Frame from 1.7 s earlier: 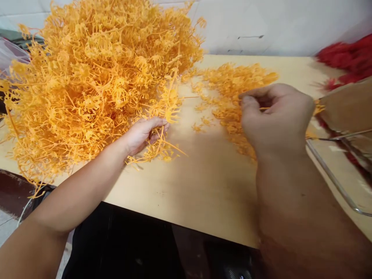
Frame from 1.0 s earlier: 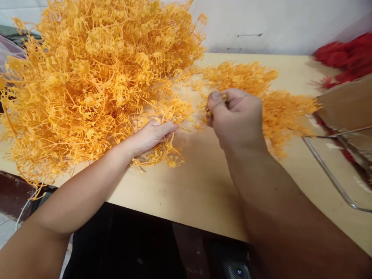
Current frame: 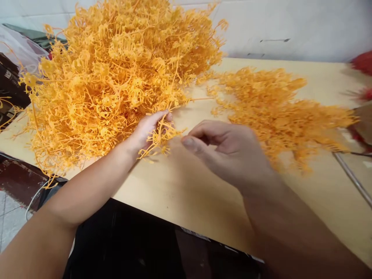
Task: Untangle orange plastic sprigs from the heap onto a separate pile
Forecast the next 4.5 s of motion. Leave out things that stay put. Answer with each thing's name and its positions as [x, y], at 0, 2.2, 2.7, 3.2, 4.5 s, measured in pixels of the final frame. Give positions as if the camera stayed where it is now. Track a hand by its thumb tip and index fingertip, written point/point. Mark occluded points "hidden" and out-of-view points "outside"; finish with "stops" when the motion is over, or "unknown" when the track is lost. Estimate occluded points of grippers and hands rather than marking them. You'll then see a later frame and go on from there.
tangled bunch of orange plastic sprigs: [160, 135] [159, 135] [157, 135] [164, 140] [169, 136]
small orange plastic sprig: hidden [173, 146] [152, 186] [209, 127] [274, 109]
right hand: [176, 138]/[189, 148] [159, 149]/[172, 151] [150, 193]/[167, 199] [208, 135]/[209, 141] [240, 112]/[249, 113]

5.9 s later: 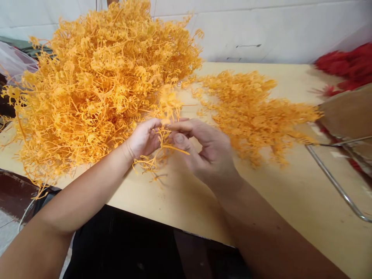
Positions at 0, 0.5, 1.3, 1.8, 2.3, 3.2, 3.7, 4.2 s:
tangled bunch of orange plastic sprigs: [161, 143] [161, 144] [159, 143] [160, 145] [162, 147] [159, 146] [161, 147] [169, 146]
right hand: [174, 138]/[167, 136] [163, 138]/[172, 139] [186, 134]/[189, 139] [173, 137]/[183, 147] [174, 147]/[185, 157] [171, 138]/[165, 137] [158, 142]/[166, 144] [174, 129]/[179, 135]

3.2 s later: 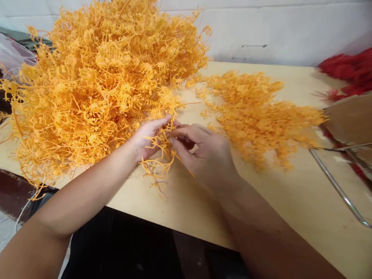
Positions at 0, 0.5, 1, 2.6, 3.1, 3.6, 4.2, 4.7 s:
tangled bunch of orange plastic sprigs: [162, 147] [165, 149] [173, 147] [174, 146] [173, 147] [173, 147] [163, 145] [160, 144]
left hand: [171, 114]/[180, 125] [172, 111]/[193, 127] [172, 107]/[195, 123] unknown
right hand: [175, 140]/[169, 139] [162, 143]/[169, 145] [179, 130]/[183, 137] [183, 135]/[188, 142] [204, 143]/[213, 151] [193, 145]/[189, 144] [190, 149]/[183, 134] [161, 141]/[169, 150]

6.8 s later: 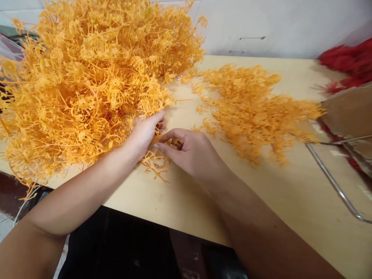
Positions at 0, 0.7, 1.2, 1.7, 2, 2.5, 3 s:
large heap of orange plastic sprigs: [96, 79] [96, 79] [96, 79] [96, 79] [102, 86] [112, 83] [110, 84]
tangled bunch of orange plastic sprigs: [155, 152] [156, 147] [155, 144] [131, 172] [124, 178] [116, 199] [120, 180]
left hand: [163, 111]/[164, 120] [162, 114]/[165, 123] [175, 131]/[171, 139] [96, 184]/[108, 165] [75, 162]/[48, 133] [71, 146]/[70, 133] [56, 153]/[65, 136]
right hand: [153, 146]/[159, 147] [167, 145]/[172, 153] [223, 108]/[227, 125] unknown

